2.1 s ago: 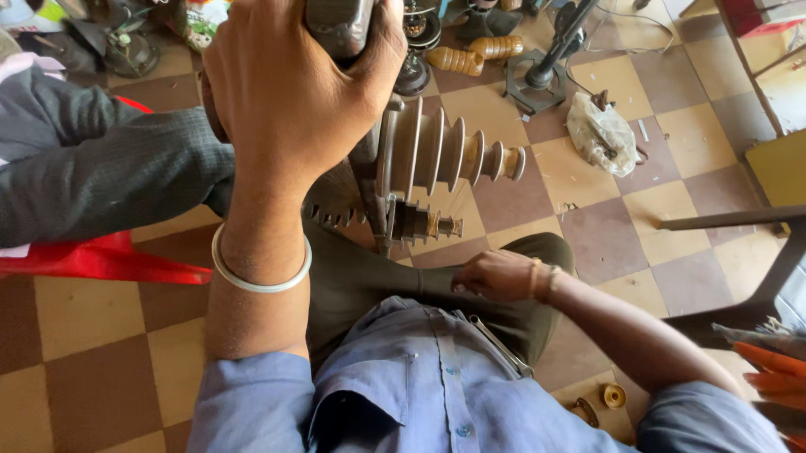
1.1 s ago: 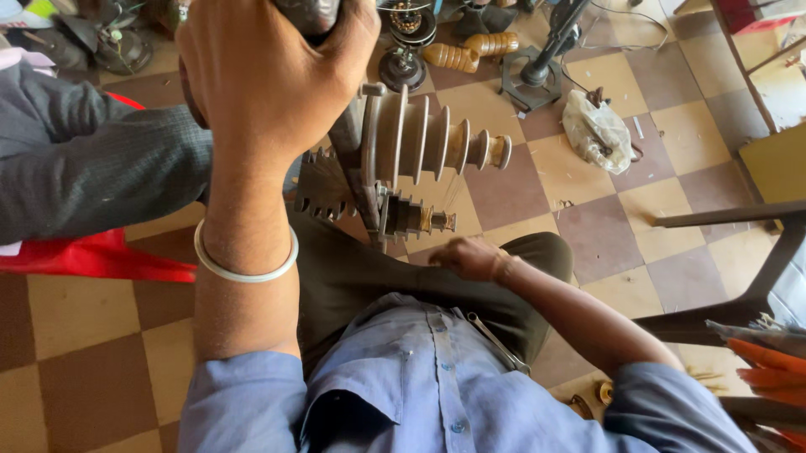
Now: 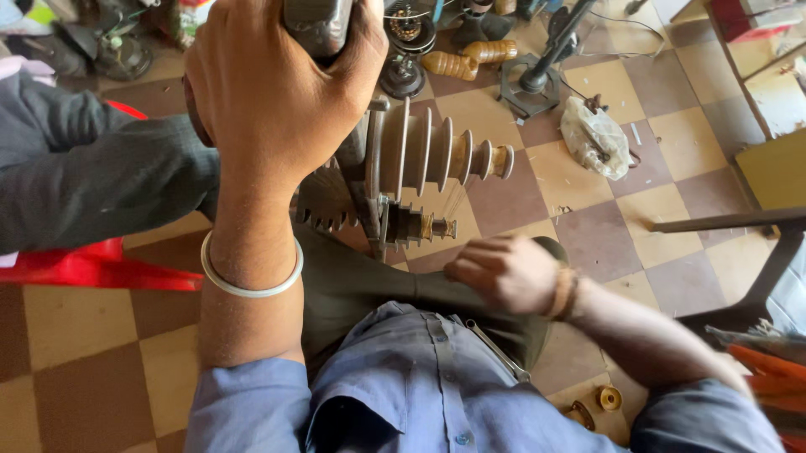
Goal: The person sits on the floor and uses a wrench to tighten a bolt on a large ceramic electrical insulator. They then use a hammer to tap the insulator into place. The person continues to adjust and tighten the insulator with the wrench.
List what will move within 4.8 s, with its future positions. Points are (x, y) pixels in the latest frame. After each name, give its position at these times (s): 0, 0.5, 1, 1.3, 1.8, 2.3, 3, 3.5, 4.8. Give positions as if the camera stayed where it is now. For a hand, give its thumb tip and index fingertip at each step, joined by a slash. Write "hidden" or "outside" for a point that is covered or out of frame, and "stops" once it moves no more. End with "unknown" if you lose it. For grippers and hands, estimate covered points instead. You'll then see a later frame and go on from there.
metal winding jig with stepped cones: (384, 157) (395, 156) (380, 149) (402, 158) (369, 142) (421, 153) (382, 154) (375, 151) (361, 149)
thin copper wire: (452, 201) (454, 207) (450, 202) (462, 216) (448, 199) (467, 215) (454, 205) (451, 208) (446, 201)
left hand: (356, 15)/(319, 1) (378, 9)/outside (346, 1)/outside outside outside outside outside outside outside
right hand: (467, 280)/(458, 273) (455, 168)/(451, 144) (475, 285)/(468, 273) (493, 86)/(481, 81) (435, 279)/(424, 279) (485, 100)/(479, 89) (495, 282)/(475, 266) (450, 178)/(439, 163) (432, 263)/(420, 258)

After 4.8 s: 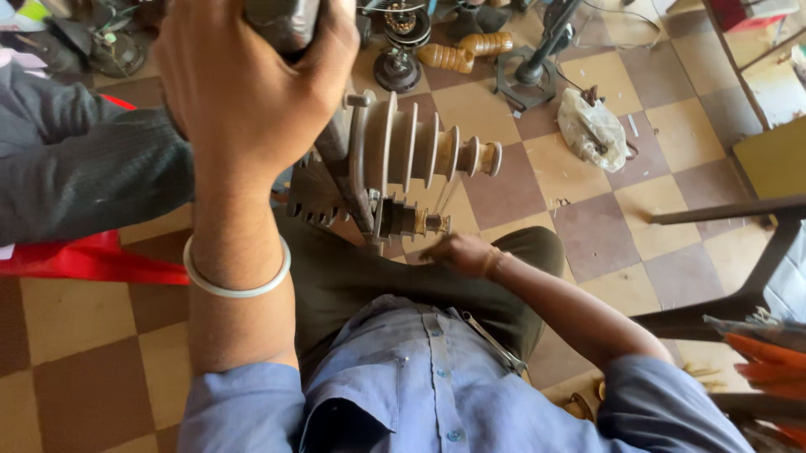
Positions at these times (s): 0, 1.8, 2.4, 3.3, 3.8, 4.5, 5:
metal winding jig with stepped cones: (370, 151) (390, 158) (395, 162) (424, 187) (384, 169) (362, 173) (402, 167)
thin copper wire: (445, 198) (452, 197) (451, 209) (463, 222) (454, 210) (453, 209) (468, 219)
left hand: (326, 16)/outside (375, 16)/outside (374, 25)/(337, 2) (438, 38)/(399, 31) (373, 12)/(334, 13) (346, 21)/(300, 36) outside
right hand: (432, 256)/(421, 252) (473, 299)/(456, 282) (454, 188)/(444, 170) (464, 163)/(459, 138) (484, 283)/(469, 272) (437, 243)/(421, 233) (546, 125)/(532, 125)

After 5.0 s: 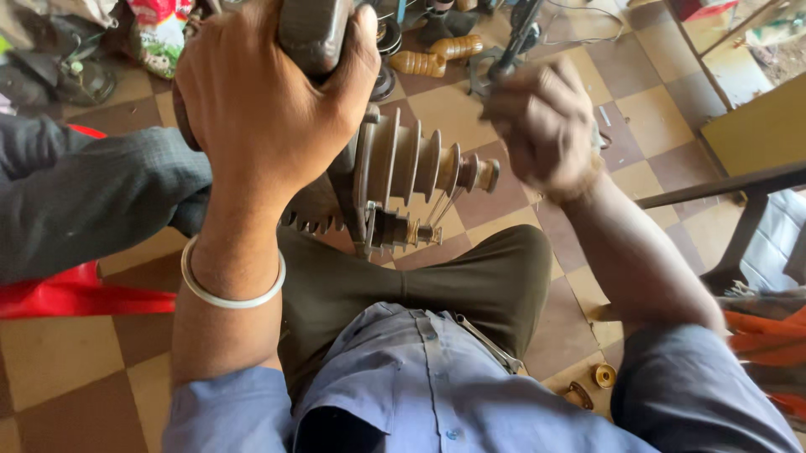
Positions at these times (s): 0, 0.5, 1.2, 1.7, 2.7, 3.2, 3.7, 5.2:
metal winding jig with stepped cones: (374, 165) (352, 172) (383, 174) (337, 162) (327, 161) (334, 161) (318, 137) (334, 163)
thin copper wire: (440, 209) (433, 205) (441, 220) (421, 201) (418, 203) (432, 215) (420, 193) (440, 203)
left hand: (354, 29)/(321, 25) (322, 50)/(285, 53) (378, 35)/(338, 26) (283, 29)/(242, 19) (275, 11)/(243, 13) outside outside (317, 25)/(288, 41)
right hand: (497, 124)/(485, 125) (415, 246)/(410, 240) (439, 125)/(443, 96) (427, 291)/(427, 282) (447, 282)/(432, 274) (424, 178)/(419, 155) (471, 251)/(457, 250) (423, 209)/(409, 205)

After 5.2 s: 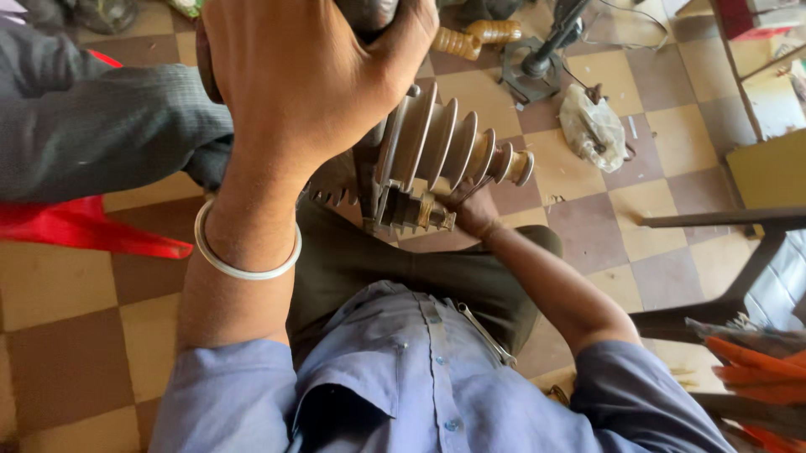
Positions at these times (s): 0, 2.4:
left hand: (408, 7)/(377, 19) outside
right hand: (440, 197)/(427, 191) (489, 249)/(474, 241)

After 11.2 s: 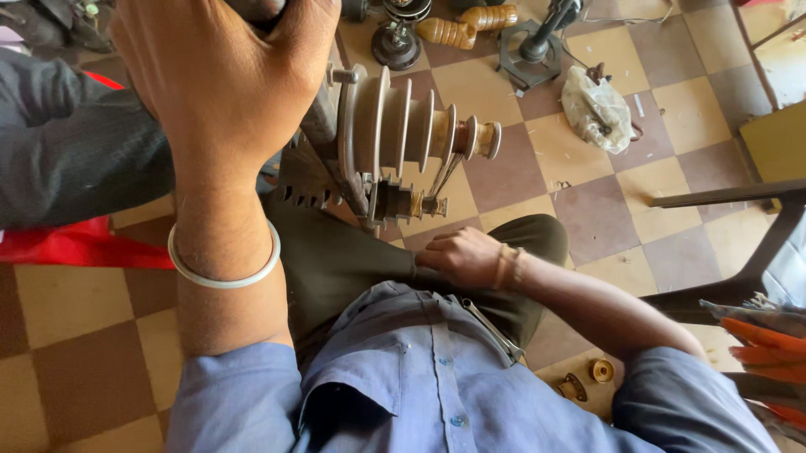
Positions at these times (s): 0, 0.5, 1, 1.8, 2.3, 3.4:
metal winding jig with stepped cones: hidden (388, 144) (383, 155) (377, 168) (413, 186) (395, 185)
thin copper wire: (443, 176) (453, 196) (444, 186) (446, 192) (457, 212) (452, 217)
right hand: (432, 265)/(422, 258) (453, 112)/(451, 103) (468, 261)/(457, 251) (436, 278)/(431, 272) (452, 157)/(445, 146) (444, 249)/(437, 245)

